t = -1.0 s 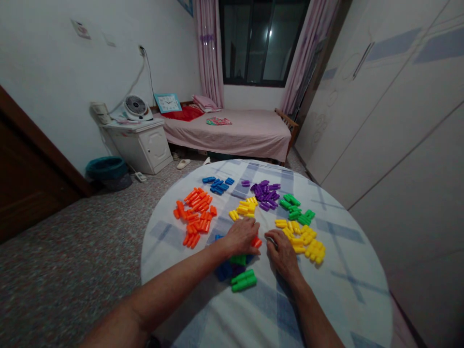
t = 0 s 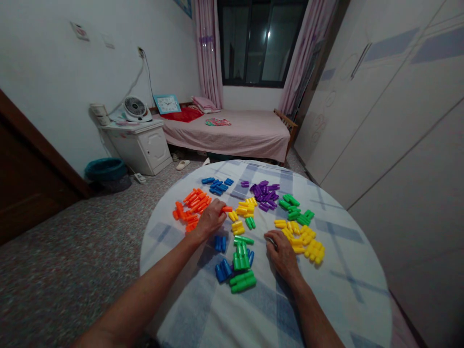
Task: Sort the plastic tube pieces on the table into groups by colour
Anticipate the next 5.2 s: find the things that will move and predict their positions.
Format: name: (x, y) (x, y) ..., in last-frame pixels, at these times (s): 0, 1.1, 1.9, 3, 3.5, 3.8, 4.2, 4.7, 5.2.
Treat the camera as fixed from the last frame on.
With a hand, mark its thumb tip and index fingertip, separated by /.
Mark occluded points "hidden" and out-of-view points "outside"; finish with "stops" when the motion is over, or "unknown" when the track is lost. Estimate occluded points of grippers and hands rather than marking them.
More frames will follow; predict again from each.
bunch of green tube pieces: (241, 253) (234, 252) (236, 237) (289, 207) hidden hidden hidden hidden hidden
bunch of yellow tube pieces: (247, 207) (247, 207) (247, 207) (247, 207) (247, 207) (243, 206) (249, 218) (280, 231) hidden
left hand: (223, 213)/(227, 212) (223, 228)/(229, 225) stops
right hand: (270, 242)/(265, 237) (233, 269)/(236, 236) (243, 246)/(243, 239) (290, 210)/(292, 205) (249, 206)/(250, 196) (236, 207)/(239, 198) (248, 221)/(248, 216) (278, 234)/(279, 231) (233, 229)/(227, 216)

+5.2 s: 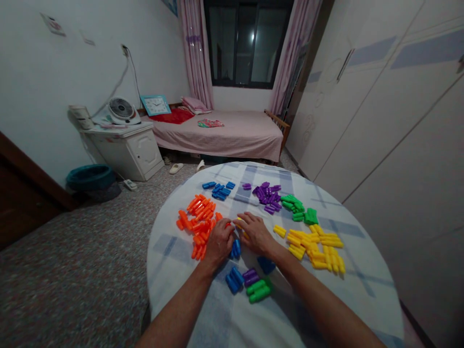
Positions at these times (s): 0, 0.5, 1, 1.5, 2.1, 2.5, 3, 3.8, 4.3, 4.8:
bunch of blue tube pieces: (234, 279) (234, 279) (234, 279) (236, 274) (260, 259) (266, 262) (267, 264) (262, 248) (243, 217) (229, 196)
left hand: (230, 234)/(236, 230) (231, 233)/(235, 231) (231, 234)/(237, 232) (242, 295)/(247, 254) (265, 267)/(266, 247) (271, 277)/(267, 256) (273, 279)/(272, 263) (267, 258)/(266, 247) (248, 216)/(244, 214) (236, 198)/(235, 188)
right hand: (242, 235)/(235, 222) (265, 227)/(263, 226) (286, 239)/(284, 237) (272, 258)/(267, 250) (274, 256)/(272, 258) (275, 256)/(272, 259) stops

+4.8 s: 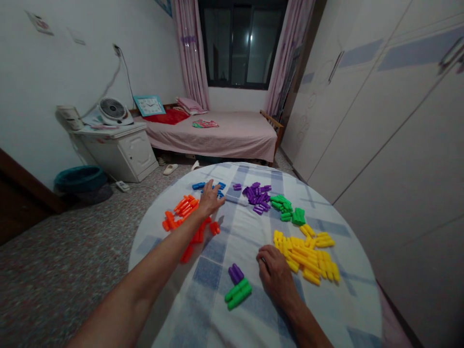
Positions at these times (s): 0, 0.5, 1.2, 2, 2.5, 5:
purple tube piece: (236, 274) (237, 275) (252, 210) stops
long green tube piece: (238, 294) (238, 294) (238, 294) (272, 231) (281, 216) (281, 216)
pile of yellow tube pieces: (307, 254) (307, 254) (307, 254) (307, 254) (303, 255) (255, 239)
left hand: (224, 199)/(223, 189) (233, 284)/(241, 275) (251, 264)/(252, 249) (235, 265)/(242, 260) (237, 264)/(243, 265) unknown
right hand: (262, 260)/(257, 262) (261, 260)/(257, 263) (261, 261)/(257, 263) (269, 237)/(268, 230) (310, 229)/(306, 227) (281, 223)/(279, 219)

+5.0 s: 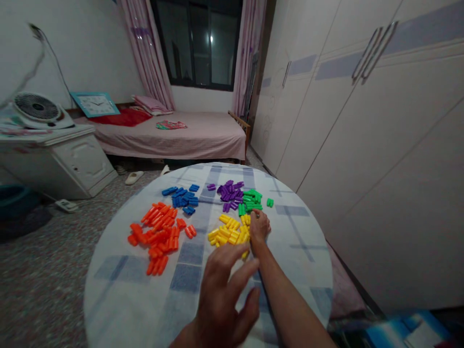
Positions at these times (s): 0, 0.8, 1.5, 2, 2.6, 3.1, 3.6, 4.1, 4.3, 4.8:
pile of orange tube pieces: (158, 234) (163, 236) (209, 245) (210, 239) (217, 227) (214, 222) stops
pile of blue tube pieces: (183, 198) (183, 198) (183, 198) (183, 198) (183, 198) (186, 193) (187, 195) (209, 198) (216, 195) (216, 202)
right hand: (254, 214)/(253, 212) (254, 216)/(250, 214) (252, 218)/(249, 216) (250, 218)/(247, 216) (250, 219)/(247, 217) stops

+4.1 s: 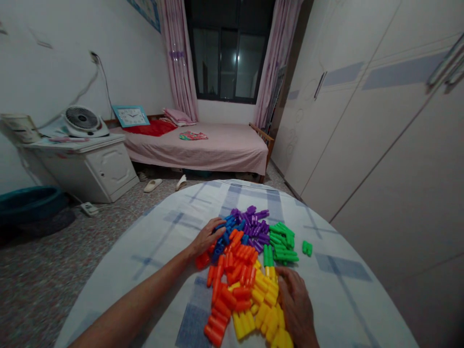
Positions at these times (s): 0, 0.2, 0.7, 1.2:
pile of blue tube pieces: (225, 233) (236, 232) (234, 241) (234, 240)
left hand: (224, 228)/(228, 222) (239, 238)/(244, 229) (227, 236)/(230, 233) (210, 232)/(213, 231)

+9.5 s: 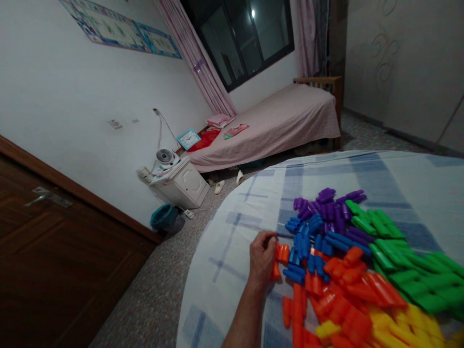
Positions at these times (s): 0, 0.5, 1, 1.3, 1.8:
pile of purple tube pieces: (331, 213) (331, 213) (318, 227) (310, 235) (316, 240)
pile of green tube pieces: (406, 261) (406, 261) (406, 261) (430, 285) (397, 242)
left hand: (274, 238)/(279, 236) (276, 239)/(280, 237) (276, 238)/(281, 237) (275, 237)/(282, 235) (276, 234)/(268, 219)

